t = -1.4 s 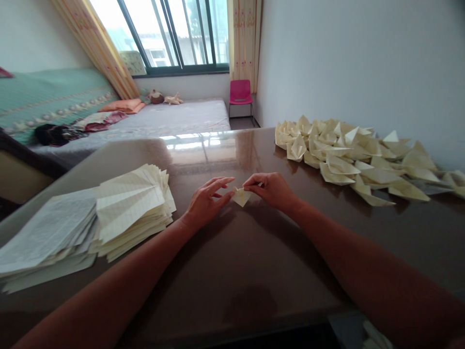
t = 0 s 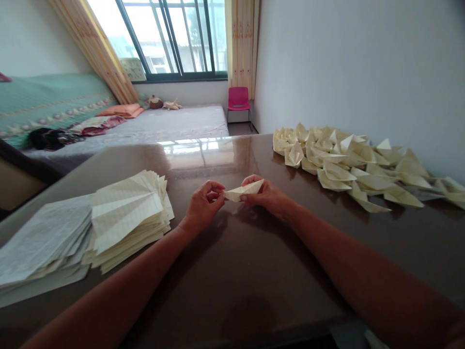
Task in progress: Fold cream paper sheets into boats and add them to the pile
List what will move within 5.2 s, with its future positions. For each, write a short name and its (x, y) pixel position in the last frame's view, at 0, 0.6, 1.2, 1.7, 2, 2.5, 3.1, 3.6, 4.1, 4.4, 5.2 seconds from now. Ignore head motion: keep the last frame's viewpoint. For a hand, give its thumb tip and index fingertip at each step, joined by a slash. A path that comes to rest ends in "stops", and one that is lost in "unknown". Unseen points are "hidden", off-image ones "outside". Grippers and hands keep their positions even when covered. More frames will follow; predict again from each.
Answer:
cream paper boat: (243, 191) (241, 193) (238, 199) (236, 204) (238, 202) (240, 195) (239, 198) (244, 199) (245, 200) (242, 196) (366, 155)
left hand: (228, 195)/(224, 192) (230, 202)/(233, 191) (233, 208)/(237, 204) (235, 209)/(234, 213) (235, 207)/(228, 218) (238, 205)/(235, 214) (233, 206)/(232, 207) (229, 207)/(233, 207) (234, 207)/(237, 209) (235, 205)/(237, 201) (232, 202)/(234, 194)
right hand: (243, 199)/(244, 187) (243, 197)/(243, 186) (248, 210)/(239, 184) (244, 204)/(243, 206) (245, 204)/(250, 202) (245, 204)/(244, 195) (249, 198)/(245, 199) (258, 203)/(259, 198) (247, 199)/(247, 196) (245, 198)/(245, 196) (365, 151)/(361, 153)

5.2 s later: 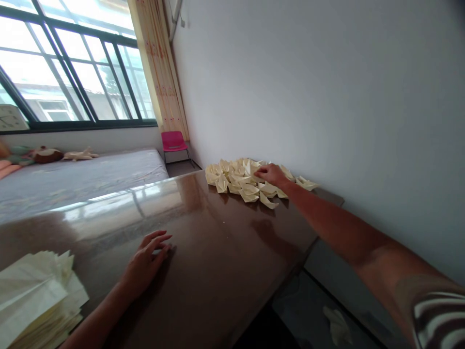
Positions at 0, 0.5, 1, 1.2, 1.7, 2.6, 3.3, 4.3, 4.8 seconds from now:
cream paper boat: (258, 176) (272, 154) hidden hidden hidden hidden hidden hidden hidden
cream lined paper sheet: (28, 296) (28, 296) (28, 296) (28, 296) (28, 296) outside (152, 248) (152, 238) (150, 235)
left hand: (170, 247)/(172, 239) (169, 249)/(171, 242) (168, 252)/(171, 249) (172, 246)/(174, 246) (172, 253)/(181, 249) (64, 286)/(80, 269) (174, 264)/(174, 251) (150, 256)/(158, 250) (148, 256)/(156, 248)
right hand: (256, 175)/(256, 176) (273, 155)/(274, 155) (260, 161)/(261, 160) (256, 152)/(257, 154) (180, 234)/(184, 237) (184, 222)/(177, 219) (187, 241)/(189, 240) (184, 232)/(178, 233) (185, 232)/(179, 232)

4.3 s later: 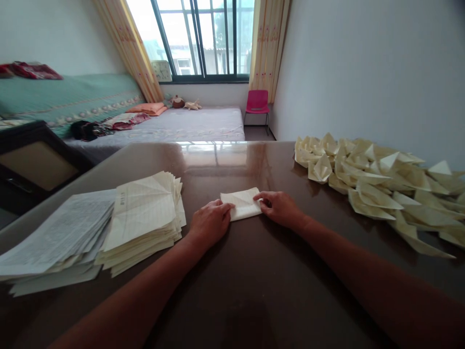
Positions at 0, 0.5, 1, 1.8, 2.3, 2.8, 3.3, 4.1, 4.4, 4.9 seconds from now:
cream lined paper sheet: (241, 204) (242, 205) (238, 202) (236, 199) (236, 195) (243, 199) (250, 214) (253, 208) stops
left hand: (229, 211)/(234, 208) (227, 210)/(233, 205) (238, 220)/(250, 212) (242, 224)/(247, 215) (227, 218)/(241, 211) (234, 214)/(241, 208) (241, 224)/(247, 223) (226, 229)/(239, 230) (225, 224)/(237, 223) (242, 233)/(249, 222)
right hand: (261, 204)/(254, 200) (262, 204)/(255, 200) (262, 204)/(256, 197) (262, 224)/(261, 225) (262, 214)/(264, 216) (262, 208)/(259, 207) (264, 232)/(252, 227) (259, 206)/(267, 209) (258, 207)/(265, 208) (258, 208)/(264, 207)

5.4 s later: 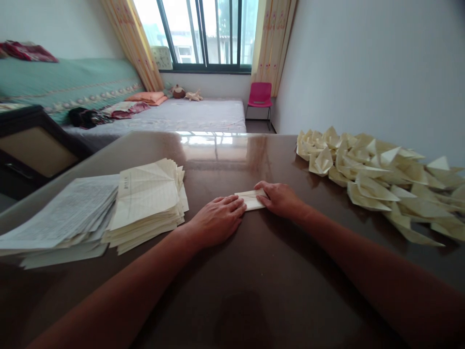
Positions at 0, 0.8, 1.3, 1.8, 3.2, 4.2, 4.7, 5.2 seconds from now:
left hand: (242, 219)/(248, 208) (246, 223)/(249, 208) (243, 221)/(248, 209) (243, 218)/(239, 213) (243, 209)/(251, 201) (234, 215)/(246, 216) (234, 213)/(245, 213) (238, 218)/(250, 214)
right hand: (259, 196)/(257, 190) (258, 196)/(254, 191) (266, 221)/(257, 208) (268, 195)/(266, 186) (263, 192)/(264, 173) (261, 210)/(272, 216) (262, 211)/(259, 202) (262, 209)/(260, 202)

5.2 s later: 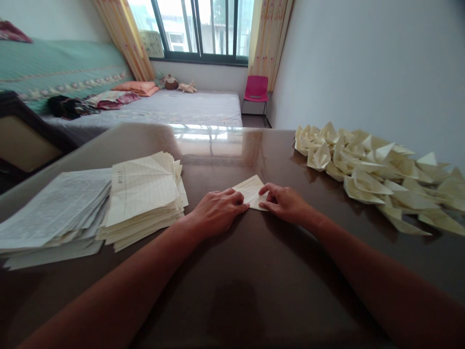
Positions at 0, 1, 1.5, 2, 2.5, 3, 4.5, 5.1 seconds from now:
cream lined paper sheet: (251, 193) (251, 190) (255, 192) (253, 189) (250, 190) (256, 201) (254, 194) (253, 195)
left hand: (239, 212)/(251, 208) (241, 211)/(253, 207) (241, 210)/(253, 206) (237, 203)/(246, 193) (239, 203)/(247, 193) (250, 221)/(259, 215) (248, 199)/(242, 202) (248, 199)/(243, 201)
right hand: (262, 204)/(261, 196) (262, 200)/(259, 199) (279, 215)/(278, 220) (266, 204)/(262, 205) (267, 194)/(261, 195) (266, 203)/(258, 206) (260, 205)/(262, 204) (262, 205)/(260, 207)

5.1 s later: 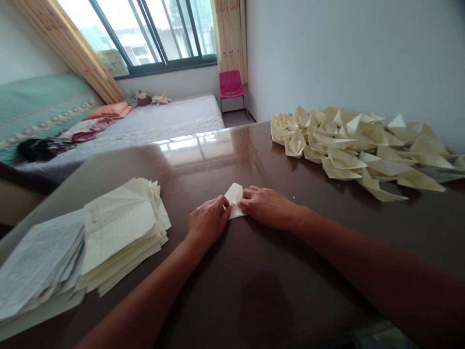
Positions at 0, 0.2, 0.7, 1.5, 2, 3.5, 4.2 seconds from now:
cream lined paper sheet: (235, 201) (235, 200) (230, 202) (231, 204) (235, 200) (234, 211) (234, 209)
left hand: (229, 206)/(226, 208) (232, 209)/(232, 206) (233, 230)/(243, 216) (213, 224)/(216, 215) (226, 223)/(233, 213) (226, 214)/(232, 203) (225, 207)/(222, 204)
right hand: (243, 210)/(244, 211) (243, 210)/(245, 211) (244, 212)/(245, 210) (247, 218)/(243, 216) (247, 211)/(242, 211) (248, 203)/(244, 203) (246, 194)/(241, 190)

